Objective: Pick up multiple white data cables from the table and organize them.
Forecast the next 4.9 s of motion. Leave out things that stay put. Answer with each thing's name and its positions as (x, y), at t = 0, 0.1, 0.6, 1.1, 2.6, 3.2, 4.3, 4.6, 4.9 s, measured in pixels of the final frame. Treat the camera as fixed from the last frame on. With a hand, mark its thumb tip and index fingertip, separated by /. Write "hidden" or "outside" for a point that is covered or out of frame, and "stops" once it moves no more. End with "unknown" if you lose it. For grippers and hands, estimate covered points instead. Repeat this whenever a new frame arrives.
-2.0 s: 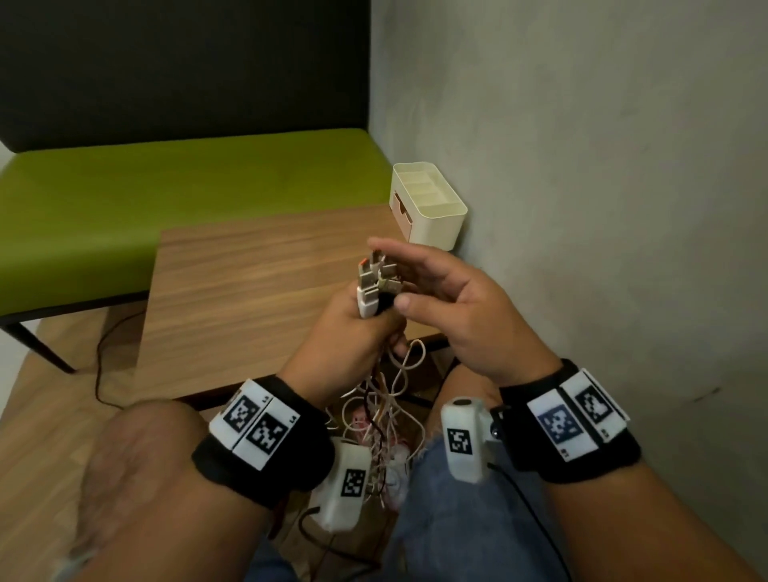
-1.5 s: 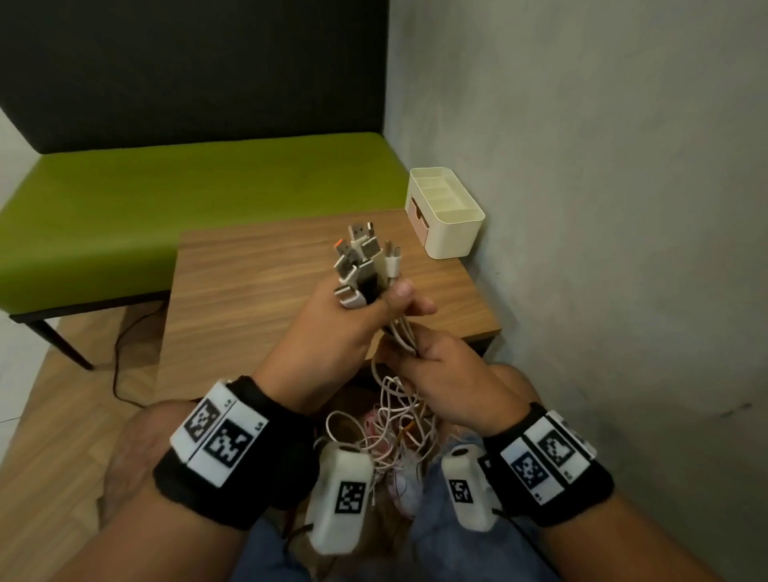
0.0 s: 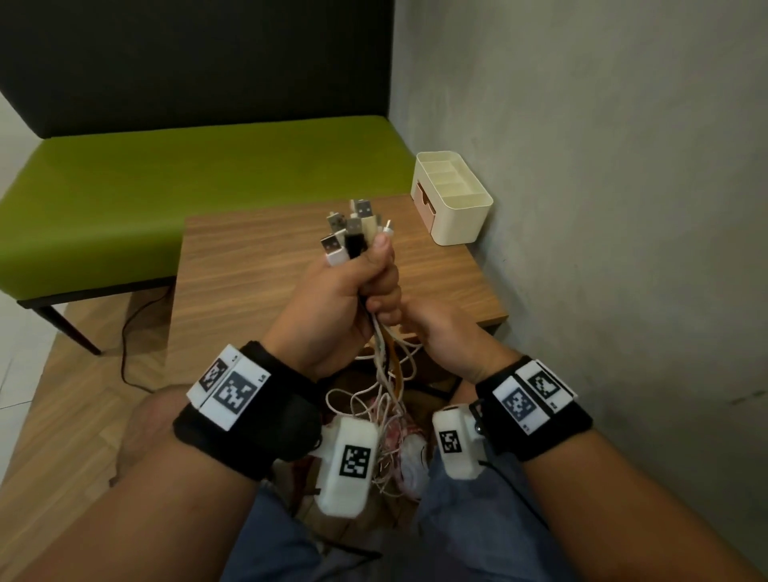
bundle of white, orange and black data cables: (384, 342) (389, 345) (366, 342) (347, 345) (389, 345) (375, 366) (392, 383) (396, 346) (406, 328)
left hand: (386, 240)/(377, 266) (394, 234)/(383, 260) (366, 232)/(354, 260) (351, 237)/(339, 260) (420, 286)/(402, 288) (411, 303)/(406, 313) (437, 320)/(433, 332) (444, 258)/(430, 276) (405, 216)/(386, 240)
right hand: (389, 301)/(365, 320) (379, 305)/(369, 334) (423, 300)/(426, 286) (394, 300)/(392, 296) (373, 367)/(360, 359) (431, 337)/(403, 284) (401, 302)/(387, 248) (392, 366)/(397, 318) (388, 349)/(403, 355)

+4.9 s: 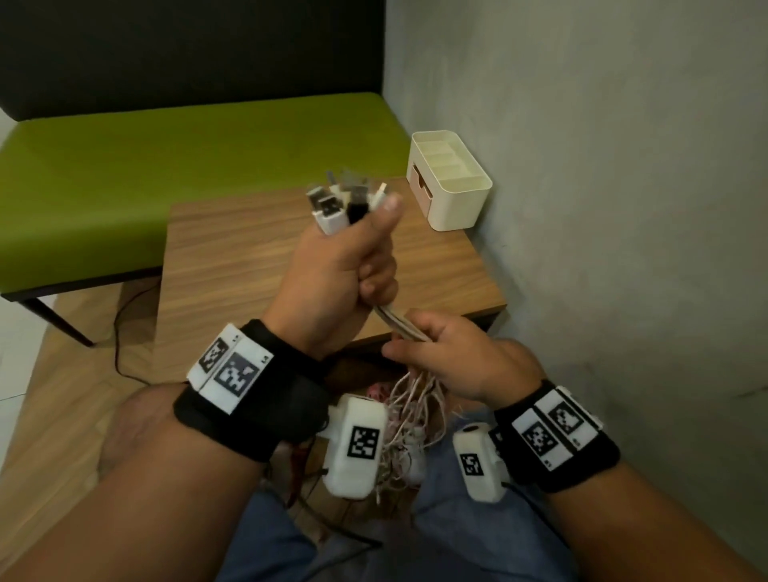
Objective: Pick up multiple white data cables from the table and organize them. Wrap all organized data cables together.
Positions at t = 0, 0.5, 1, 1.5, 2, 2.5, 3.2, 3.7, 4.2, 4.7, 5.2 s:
bundle of white, orange and black data cables: (400, 326) (404, 280) (375, 255) (331, 234) (294, 213) (259, 163) (289, 239) (273, 202) (294, 189) (302, 174) (314, 184)
left hand: (397, 205)/(376, 233) (393, 301)/(381, 291) (361, 276)/(348, 276) (309, 257)/(287, 254) (249, 246)/(236, 247) (238, 225)/(230, 222) (286, 299)/(280, 297) (288, 272)/(280, 271) (319, 228)/(311, 223) (314, 191)/(309, 207) (341, 204)/(334, 222)
right hand: (382, 346)/(397, 352) (394, 296)/(396, 267) (365, 330)/(393, 245) (331, 314)/(330, 304) (359, 223)/(355, 223) (284, 160)/(284, 124) (347, 289)/(350, 272) (317, 185)/(328, 165) (327, 203)/(318, 185) (311, 257)/(284, 199) (358, 214)/(337, 181)

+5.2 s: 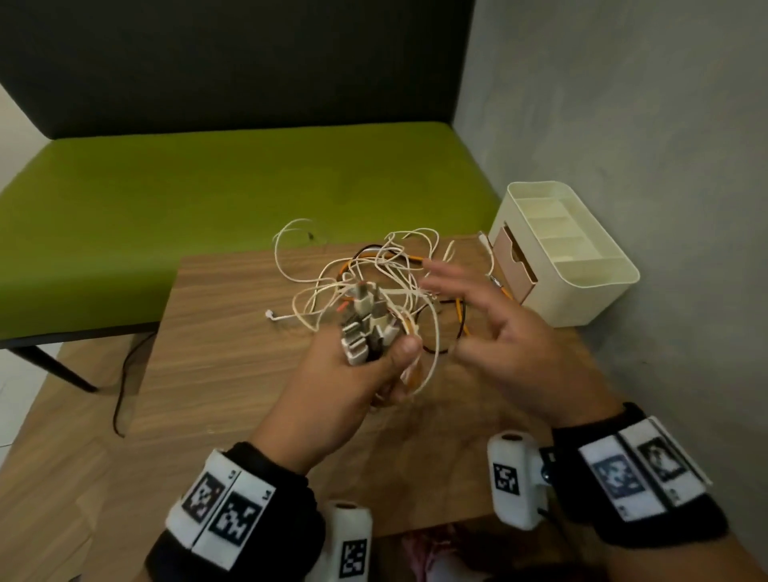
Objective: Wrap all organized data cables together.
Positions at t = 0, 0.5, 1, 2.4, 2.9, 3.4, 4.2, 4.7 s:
bundle of white, orange and black data cables: (378, 294) (395, 323) (390, 304) (399, 306) (404, 305) (394, 293) (396, 335) (382, 324)
left hand: (423, 338)/(405, 362) (456, 391)/(454, 386) (454, 378)/(459, 354) (334, 278)/(359, 320) (371, 293)/(379, 315) (399, 303)/(415, 320) (421, 402)/(419, 398) (393, 364)/(373, 356)
right hand: (448, 346)/(415, 283) (416, 365)/(383, 304) (411, 358)/(371, 316) (431, 297)/(403, 347) (421, 319)/(430, 281) (400, 321)/(392, 291) (421, 374)/(388, 274) (399, 330)/(425, 338)

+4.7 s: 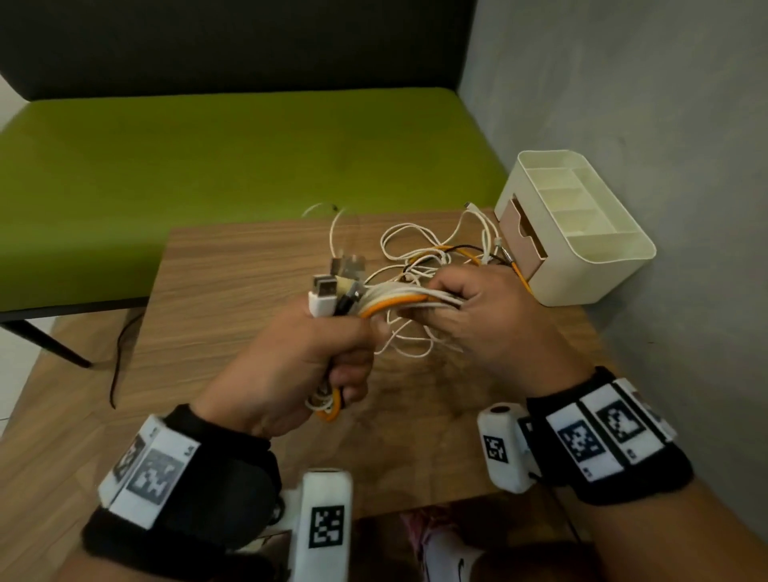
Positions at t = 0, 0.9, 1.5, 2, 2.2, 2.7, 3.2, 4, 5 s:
bundle of white, orange and black data cables: (384, 298) (378, 281) (376, 291) (348, 314) (339, 312) (336, 305) (357, 303) (370, 304) (362, 291)
left hand: (396, 340)/(374, 331) (391, 276)/(403, 286) (403, 287)/(425, 273) (343, 247)/(365, 247) (322, 238)/(342, 250) (331, 245)/(320, 264) (387, 282)/(394, 272) (417, 335)/(408, 299) (392, 279)/(388, 272)
right hand: (401, 304)/(429, 314) (404, 279)/(378, 253) (391, 284)/(371, 265) (383, 348)/(373, 311) (434, 315)/(410, 280) (422, 297)/(444, 296) (391, 350)/(366, 338) (414, 287)/(400, 284) (387, 320)/(404, 235)

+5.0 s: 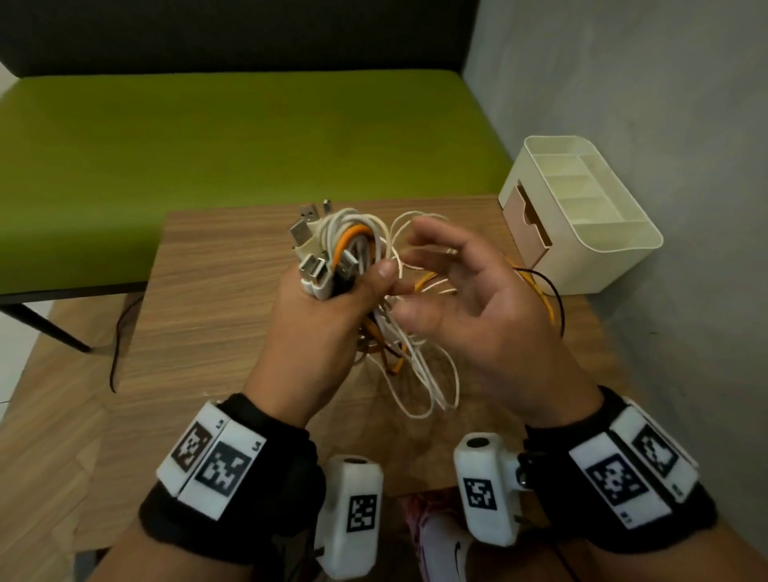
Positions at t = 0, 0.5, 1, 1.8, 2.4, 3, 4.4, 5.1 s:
bundle of white, orange and black data cables: (366, 276) (331, 303) (327, 293) (387, 299) (383, 298) (378, 301) (368, 295) (368, 295)
left hand: (396, 265)/(392, 257) (332, 235)/(323, 258) (313, 229)/(317, 259) (404, 282)/(411, 283) (408, 283)/(421, 282) (394, 294)/(404, 293) (411, 314)/(409, 297) (398, 328)/(369, 328)
right hand: (392, 306)/(410, 220) (412, 331)/(408, 258) (373, 314)/(385, 285) (420, 286)/(470, 229) (419, 281)/(412, 244) (424, 298)/(453, 252) (407, 314)/(374, 302) (430, 311)/(428, 258)

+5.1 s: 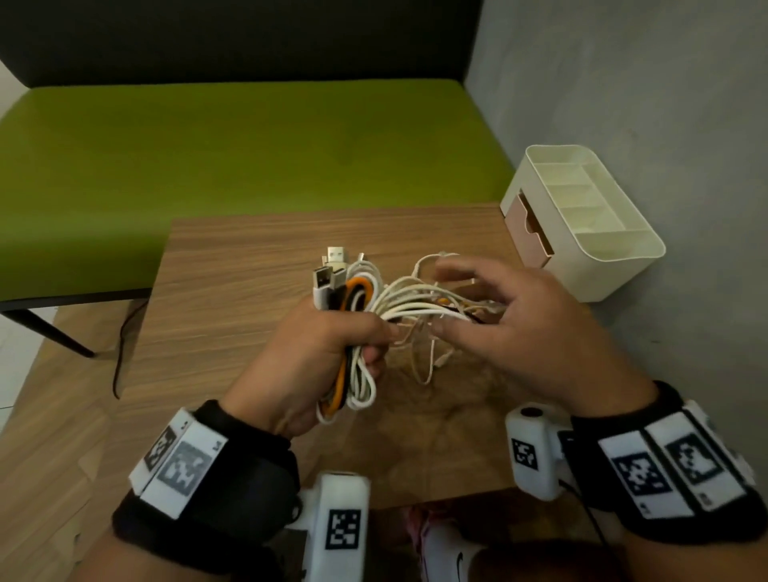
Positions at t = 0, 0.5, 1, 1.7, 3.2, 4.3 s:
bundle of white, orange and black data cables: (370, 306) (377, 309) (375, 312) (377, 296) (340, 293) (379, 292)
left hand: (400, 339)/(371, 339) (397, 335)/(373, 339) (405, 346)/(383, 338) (391, 303)/(395, 280) (357, 273)/(344, 301) (400, 291)/(416, 294)
right hand: (432, 322)/(430, 268) (421, 331)/(412, 250) (404, 333)/(420, 327) (446, 271)/(408, 271) (426, 318)/(423, 272) (426, 288)/(471, 221)

